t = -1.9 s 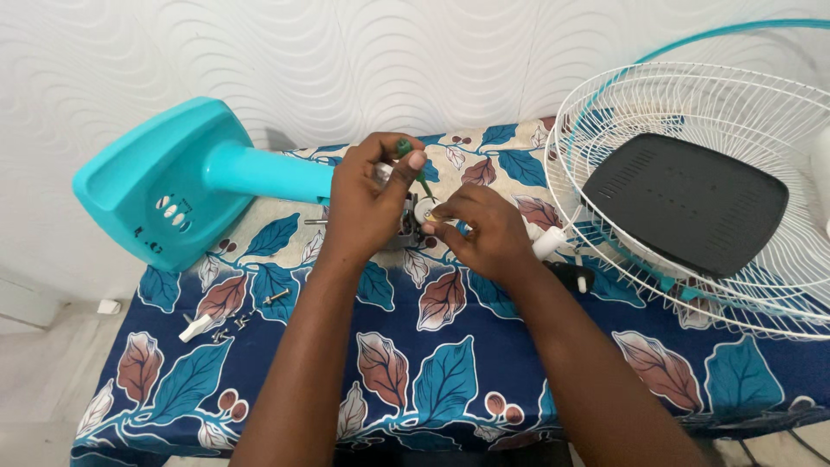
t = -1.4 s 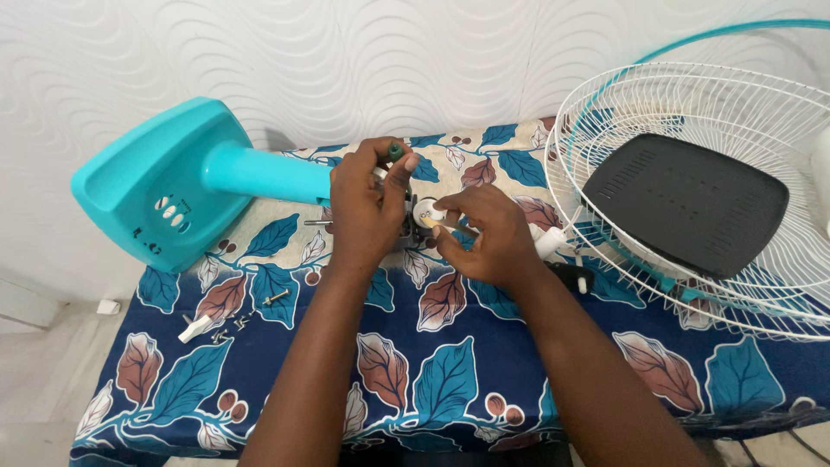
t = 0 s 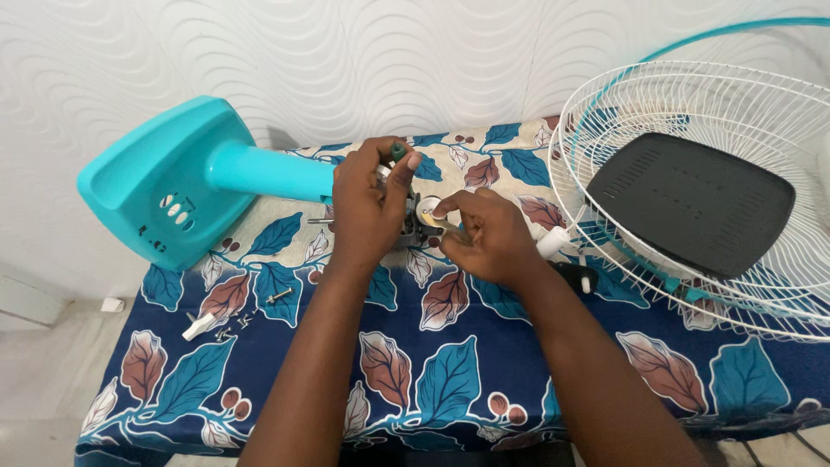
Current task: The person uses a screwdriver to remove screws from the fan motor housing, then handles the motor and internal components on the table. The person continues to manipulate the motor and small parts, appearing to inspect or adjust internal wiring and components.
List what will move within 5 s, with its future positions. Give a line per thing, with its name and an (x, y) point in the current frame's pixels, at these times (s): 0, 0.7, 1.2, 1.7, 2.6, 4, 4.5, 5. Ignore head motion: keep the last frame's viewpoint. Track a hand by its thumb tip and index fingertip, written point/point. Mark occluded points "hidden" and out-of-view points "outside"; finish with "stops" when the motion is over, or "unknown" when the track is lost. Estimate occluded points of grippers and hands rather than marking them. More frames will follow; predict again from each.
green screwdriver: (399, 154) (468, 215) (470, 212) (477, 216) (475, 208) (459, 219) (452, 229) (451, 225)
grey fan motor with black gearbox: (410, 219) (402, 218) (396, 216) (393, 218) (391, 209) stops
turquoise fan base with stand: (198, 179) (198, 179) (198, 179) (198, 179) (208, 175) (232, 178) stops
white plastic pivot bracket: hidden hidden (386, 193) (374, 182) (379, 159) (409, 168) (408, 159) (401, 149)
left hand: (420, 155)/(405, 151) (465, 226)/(474, 207) (415, 212)/(375, 168) (382, 210)/(340, 169) (412, 214)/(344, 188) (388, 217)/(349, 192) (381, 213)/(351, 190) (382, 225)/(361, 183)
right hand: (446, 242)/(441, 215) (450, 229)/(444, 195) (449, 207)/(446, 198) (437, 224)/(458, 203) (456, 206)/(462, 192) (429, 227)/(444, 205) (417, 232)/(444, 222) (424, 229)/(439, 217)

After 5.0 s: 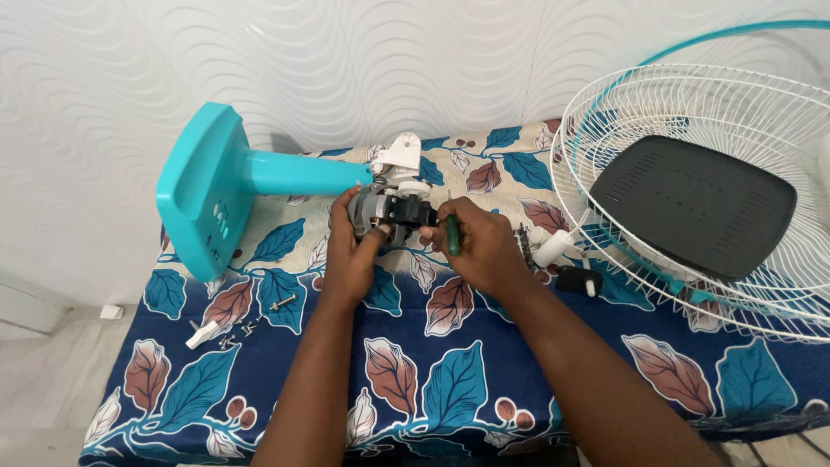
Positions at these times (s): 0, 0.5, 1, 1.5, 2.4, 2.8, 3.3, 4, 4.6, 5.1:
grey fan motor with black gearbox: (389, 211) (395, 209) (391, 211) (404, 205) (404, 208) (405, 199) stops
turquoise fan base with stand: (235, 183) (227, 184) (209, 182) (217, 187) (206, 186) stops
white plastic pivot bracket: (401, 153) (395, 139) (339, 168) (343, 168) (335, 196) (338, 208) (339, 215) stops
left hand: (382, 229)/(360, 187) (401, 235)/(365, 185) (411, 241)/(360, 198) (417, 249)/(376, 196) (389, 216)/(377, 221) (398, 217)/(389, 215) (409, 230)/(392, 243) (396, 249)/(386, 251) stops
right hand: (424, 232)/(439, 221) (446, 228)/(447, 205) (425, 240)/(440, 212) (416, 241)/(424, 199) (416, 255)/(427, 221) (422, 234)/(422, 198) (422, 240)/(424, 205) (421, 237)/(423, 207) (424, 234)/(429, 211) (418, 242)/(426, 214)

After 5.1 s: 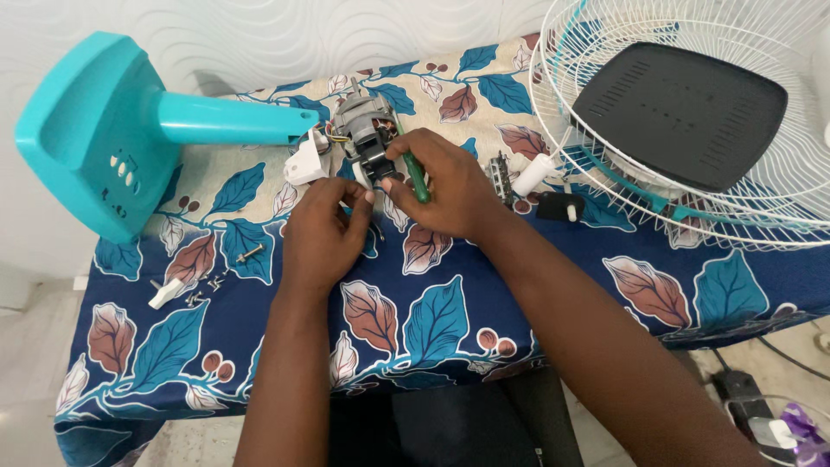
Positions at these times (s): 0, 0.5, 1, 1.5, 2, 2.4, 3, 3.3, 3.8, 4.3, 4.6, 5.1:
small metal screw: hidden hidden hidden hidden hidden hidden hidden hidden hidden hidden (320, 194) (365, 157)
left hand: (370, 198)/(360, 197) (371, 200)/(360, 198) (372, 200)/(362, 198) (371, 199)/(362, 200) (357, 187)/(343, 191) (334, 208)/(328, 205) (207, 261)/(202, 247) (195, 275)/(202, 260) (202, 279)/(207, 269) (215, 243)/(211, 238) (316, 198)/(311, 193) (360, 165)/(359, 154)

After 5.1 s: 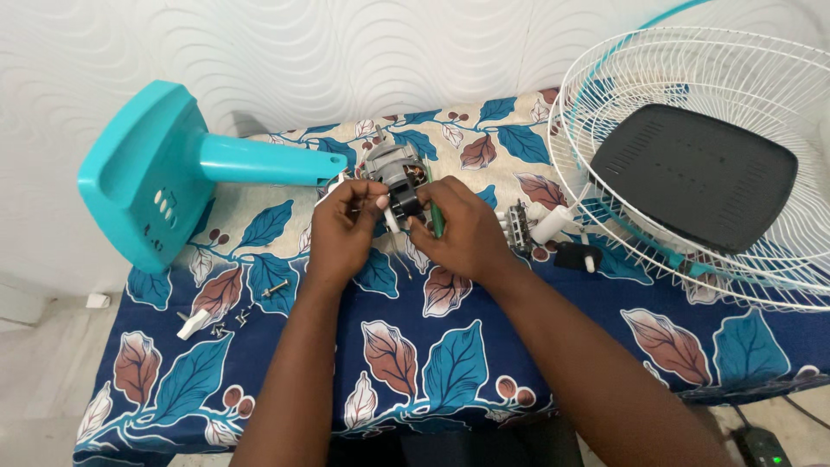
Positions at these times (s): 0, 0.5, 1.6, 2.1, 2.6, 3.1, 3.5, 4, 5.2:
green screwdriver: (434, 209) (449, 194) (433, 184) (445, 196) (441, 196) (440, 194) (438, 195) (437, 196) (427, 198)
small metal screw: (388, 195) (404, 198) (406, 197) (408, 197) (406, 193) (402, 193) hidden hidden hidden
left hand: (383, 202)/(383, 191) (399, 206)/(398, 194) (403, 208)/(402, 194) (404, 207)/(400, 194) (403, 200)/(397, 192) (401, 198)/(395, 193) (401, 195)/(394, 193) (400, 195)/(392, 187) (402, 195)/(400, 191)
right hand: (413, 225)/(420, 197) (422, 203)/(429, 181) (415, 210)/(413, 195) (417, 211)/(419, 184) (416, 212)/(417, 190) (415, 213)/(416, 190) (415, 215)/(414, 189) (421, 216)/(417, 194) (420, 207)/(432, 183)

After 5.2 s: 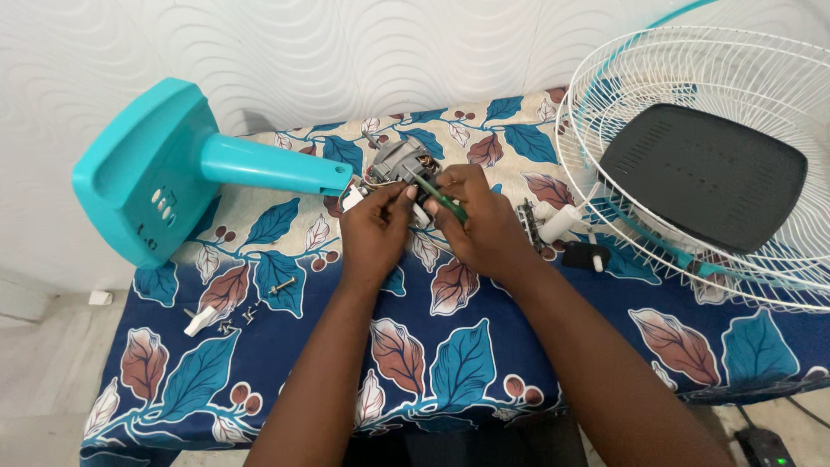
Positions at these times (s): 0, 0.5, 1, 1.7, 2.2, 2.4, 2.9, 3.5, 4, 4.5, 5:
green screwdriver: (438, 196) (441, 203) (447, 205) (438, 204) (438, 207) stops
right hand: (431, 205)/(444, 180) (435, 212)/(439, 198) (447, 215)/(463, 210) (439, 220)/(456, 225) (441, 222)/(449, 216) (434, 211)/(447, 208) (437, 219)/(445, 208) (437, 224)/(448, 211) (425, 218)/(434, 204) (434, 208)/(466, 218) (431, 219)/(449, 210)

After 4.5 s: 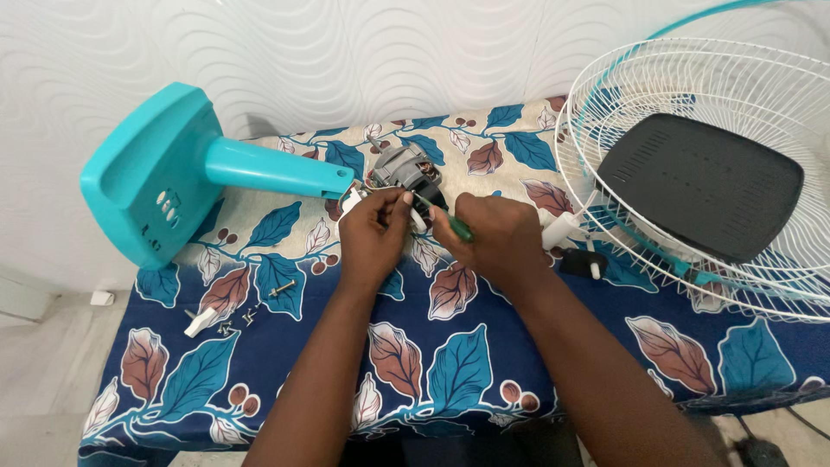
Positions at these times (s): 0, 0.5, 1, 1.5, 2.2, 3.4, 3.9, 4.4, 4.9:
right hand: (433, 213)/(465, 223) (430, 225)/(448, 216) (421, 232)/(436, 218) (434, 212)/(457, 216) (435, 214)/(466, 225) (430, 228)/(443, 215) (431, 215)/(456, 223) (430, 224)/(445, 212) (424, 222)/(442, 210)

